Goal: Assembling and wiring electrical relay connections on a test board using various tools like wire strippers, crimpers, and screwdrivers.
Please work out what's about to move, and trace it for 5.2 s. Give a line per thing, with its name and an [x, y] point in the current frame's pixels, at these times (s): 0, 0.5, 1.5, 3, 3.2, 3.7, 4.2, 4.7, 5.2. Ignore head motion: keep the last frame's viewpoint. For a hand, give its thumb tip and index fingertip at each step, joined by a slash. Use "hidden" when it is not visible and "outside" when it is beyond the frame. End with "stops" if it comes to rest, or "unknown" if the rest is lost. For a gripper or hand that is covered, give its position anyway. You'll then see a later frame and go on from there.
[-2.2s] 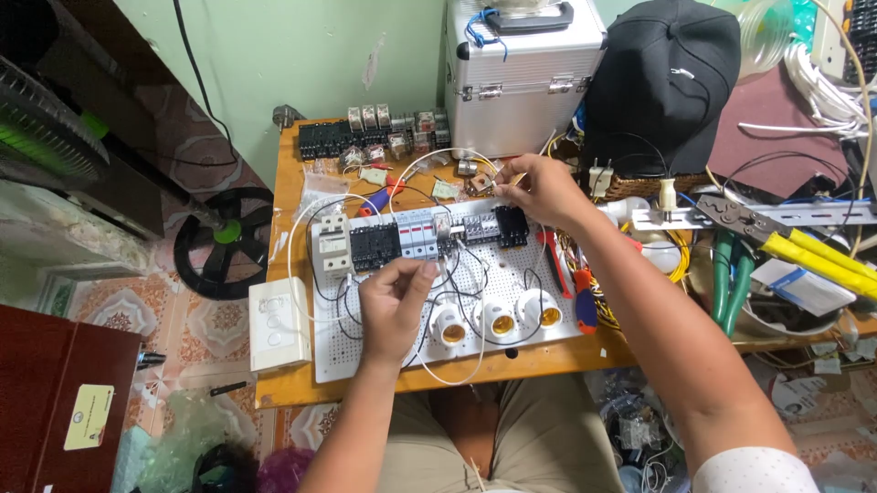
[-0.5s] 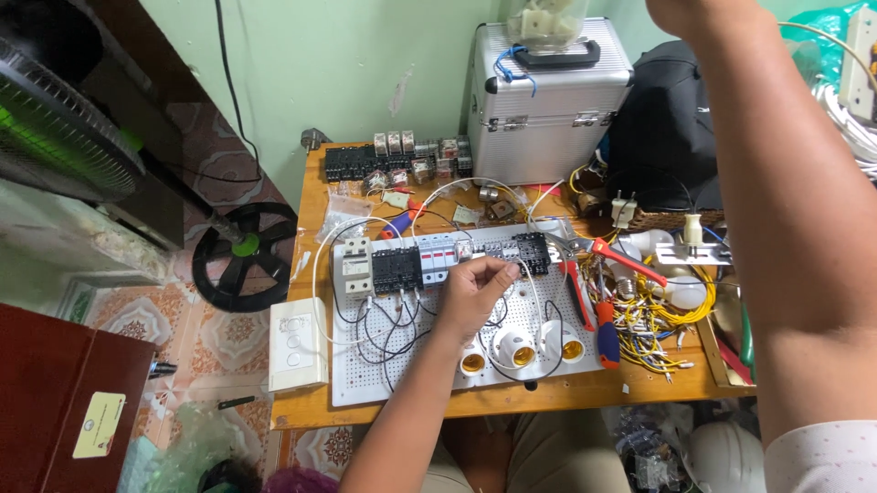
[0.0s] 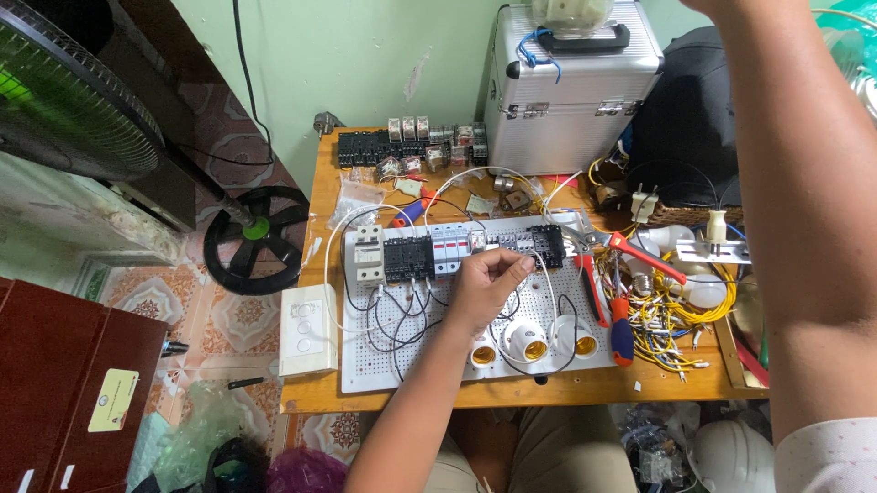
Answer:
white wire: [555, 318] [552, 315] [597, 357] [585, 411] [586, 416] [585, 401] [586, 387] [563, 392] [565, 368]
red-handled wire stripper: [598, 245] [598, 245] [598, 245] [598, 245] [598, 245] [598, 245] [606, 254] [653, 230] [713, 407]
small white wire sleeve: hidden hidden [609, 409] outside outside [579, 467] hidden hidden hidden
left hand: [534, 258]/[534, 260] [527, 264]/[531, 258] [596, 407]/[607, 398] outside/[599, 472] outside/[600, 475] [573, 478]/[591, 458] [522, 404]/[536, 394] [502, 422]/[506, 425] [547, 440]/[547, 443]

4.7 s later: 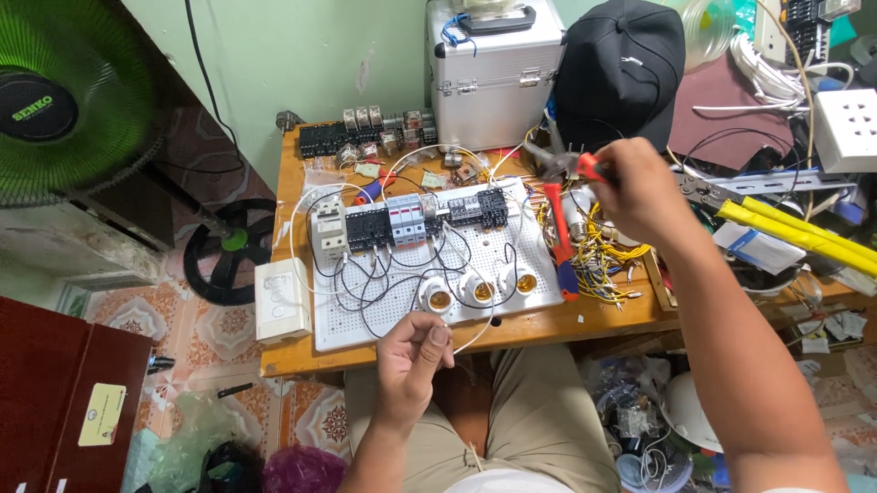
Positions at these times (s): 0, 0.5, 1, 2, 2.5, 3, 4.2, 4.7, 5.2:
white wire: [493, 304] [486, 276] [490, 267] [506, 272] [509, 272] [525, 295] [512, 293] [477, 288] [486, 303]
red-handled wire stripper: [569, 173] [607, 298] [580, 329] [543, 337] [543, 341] [550, 371] [593, 255] [577, 203] [551, 206]
left hand: [443, 333]/[449, 339] [475, 335]/[479, 342] [481, 320]/[492, 310] [516, 315]/[515, 319] [515, 323]/[516, 328] [517, 342]/[519, 349] [464, 294]/[480, 285] [415, 238]/[414, 223] [420, 250]/[429, 247]
right hand: [596, 182]/[599, 167] [611, 322]/[595, 321] [579, 366]/[566, 296] [525, 355]/[523, 305] [525, 357]/[524, 314] [534, 384]/[527, 332] [589, 262]/[580, 215] [576, 237]/[575, 187] [542, 233]/[552, 187]

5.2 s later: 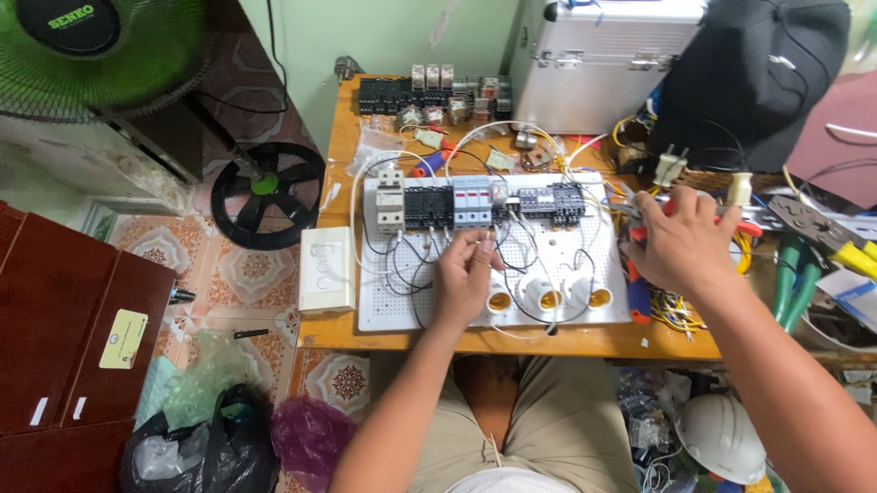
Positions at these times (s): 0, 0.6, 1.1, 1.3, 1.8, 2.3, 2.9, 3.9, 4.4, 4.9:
white wire: [552, 315] [542, 325] [533, 318] [532, 321] [538, 325] [538, 323] [541, 317] [635, 345] [630, 352] [628, 354]
red-handled wire stripper: [636, 215] [655, 219] stops
small metal crimp terminal: hidden hidden hidden hidden hidden hidden hidden [651, 381] [641, 398] [645, 403]
left hand: [487, 244]/[495, 241] [481, 244]/[491, 238] [474, 242]/[485, 236] [473, 243]/[484, 235] [477, 245]/[489, 238] [477, 244]/[489, 238] [482, 243]/[492, 229] [657, 412]/[672, 400] [669, 445]/[684, 436] [671, 452]/[687, 446]
right hand: [619, 243]/[639, 193] [395, 133]/[393, 132] [379, 163]/[366, 157] [381, 164]/[375, 162] [383, 157]/[384, 156] [379, 156]/[383, 155] [449, 136]/[452, 134] [675, 374]/[660, 365] [662, 388]/[643, 378] [666, 395]/[648, 386]

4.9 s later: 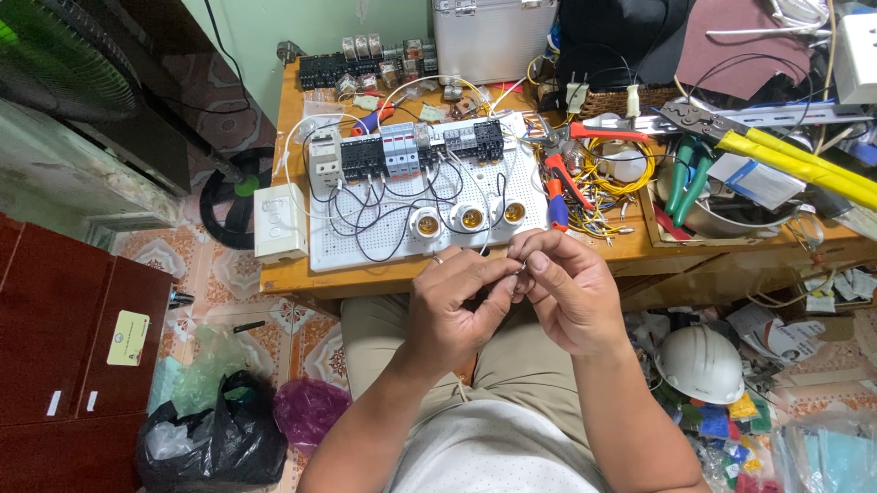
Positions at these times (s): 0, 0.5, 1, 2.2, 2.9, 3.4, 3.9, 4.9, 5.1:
white wire: [489, 216] [490, 216] [496, 219] [511, 208] [492, 206] [482, 199] [485, 209] stops
yellow-handled crimping tool: [737, 141] [737, 141] [737, 141] [746, 152] [808, 188] [598, 289] [588, 277] stops
small metal crimp terminal: [522, 266] [522, 268] [523, 270] [499, 263] [487, 255] [478, 249] [504, 269] [509, 279] [508, 279]
left hand: [513, 276]/[524, 268] [513, 277]/[523, 270] [512, 276]/[524, 265] [493, 272]/[503, 253] [470, 256]/[476, 230] [474, 258]/[484, 238] [482, 279]/[500, 264] [484, 293]/[501, 276] [483, 296]/[499, 277]
right hand: [535, 254]/[525, 253] [533, 259]/[523, 258] [534, 264]/[525, 265] [794, 188]/[830, 150] [748, 229]/[724, 239] [594, 308]/[585, 259] [624, 310]/[582, 233] [605, 283]/[580, 234] [601, 285]/[577, 234]

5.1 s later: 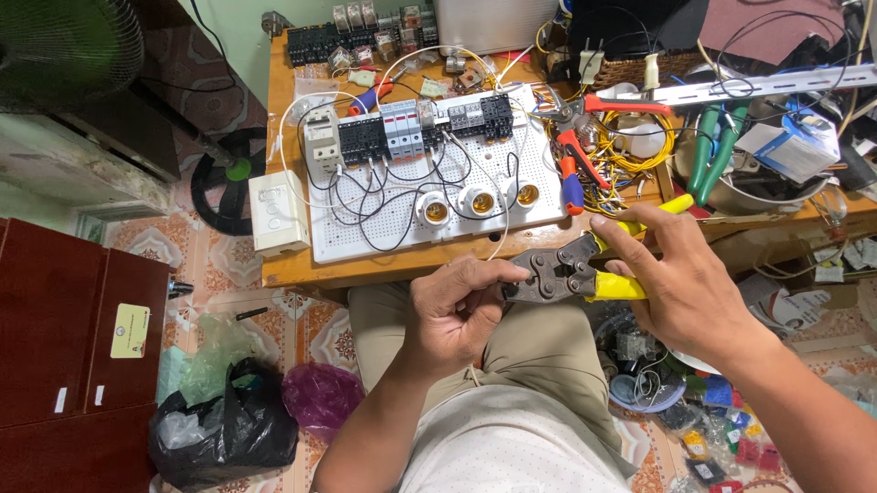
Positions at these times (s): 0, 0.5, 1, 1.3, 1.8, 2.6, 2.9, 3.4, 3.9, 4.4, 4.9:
white wire: [504, 208] [505, 208] [506, 211] [510, 212] [507, 215] [527, 223] [523, 217] [499, 217] [481, 198] [484, 203] [497, 204]
yellow-handled crimping tool: [603, 267] [600, 271] [599, 280] [594, 290] [580, 294] [585, 338] [663, 275] [788, 94] [763, 98] stops
small metal crimp terminal: [530, 279] [531, 280] hidden hidden hidden hidden hidden hidden [469, 247] [491, 256] [498, 255]
left hand: [504, 299]/[520, 277] [505, 307]/[523, 277] [514, 305]/[538, 286] [518, 300]/[544, 282] [514, 294]/[532, 273] [535, 309]/[560, 294] [520, 291]/[522, 273] [468, 275]/[481, 255] [463, 254]/[463, 245] [480, 257]/[479, 249] [490, 258]/[478, 249]
right hand: [621, 274]/[597, 222] [610, 272]/[602, 221] [610, 295]/[602, 248] [609, 308]/[591, 275] [594, 310]/[597, 291] [588, 357]/[564, 314] [666, 309]/[654, 304] [809, 143]/[847, 103] [742, 131]/[761, 107] [504, 245]/[501, 246] [511, 241]/[512, 250]

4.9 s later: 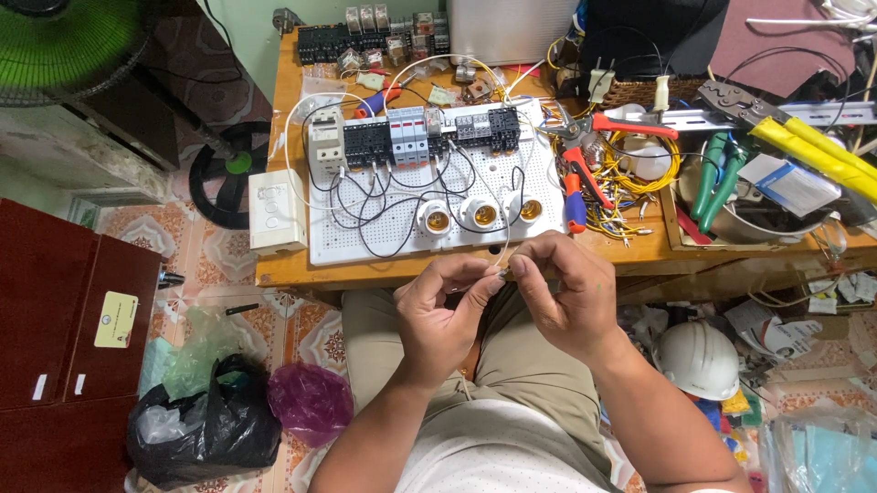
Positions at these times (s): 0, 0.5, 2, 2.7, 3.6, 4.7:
white wire: [507, 219] [509, 215] [541, 206] [551, 96] [517, 68] [536, 60]
small white wire sleeve: hidden hidden [403, 253] [423, 171] hidden hidden
left hand: [496, 274]/[485, 264] [501, 276]/[486, 258] [396, 257]/[394, 253] [423, 182]/[448, 172] outside [411, 76]/[411, 71]
right hand: [518, 258]/[518, 267] [514, 259]/[515, 271] [607, 187]/[612, 186] [570, 89]/[579, 84] [553, 110]/[554, 105] [555, 77]/[549, 78]

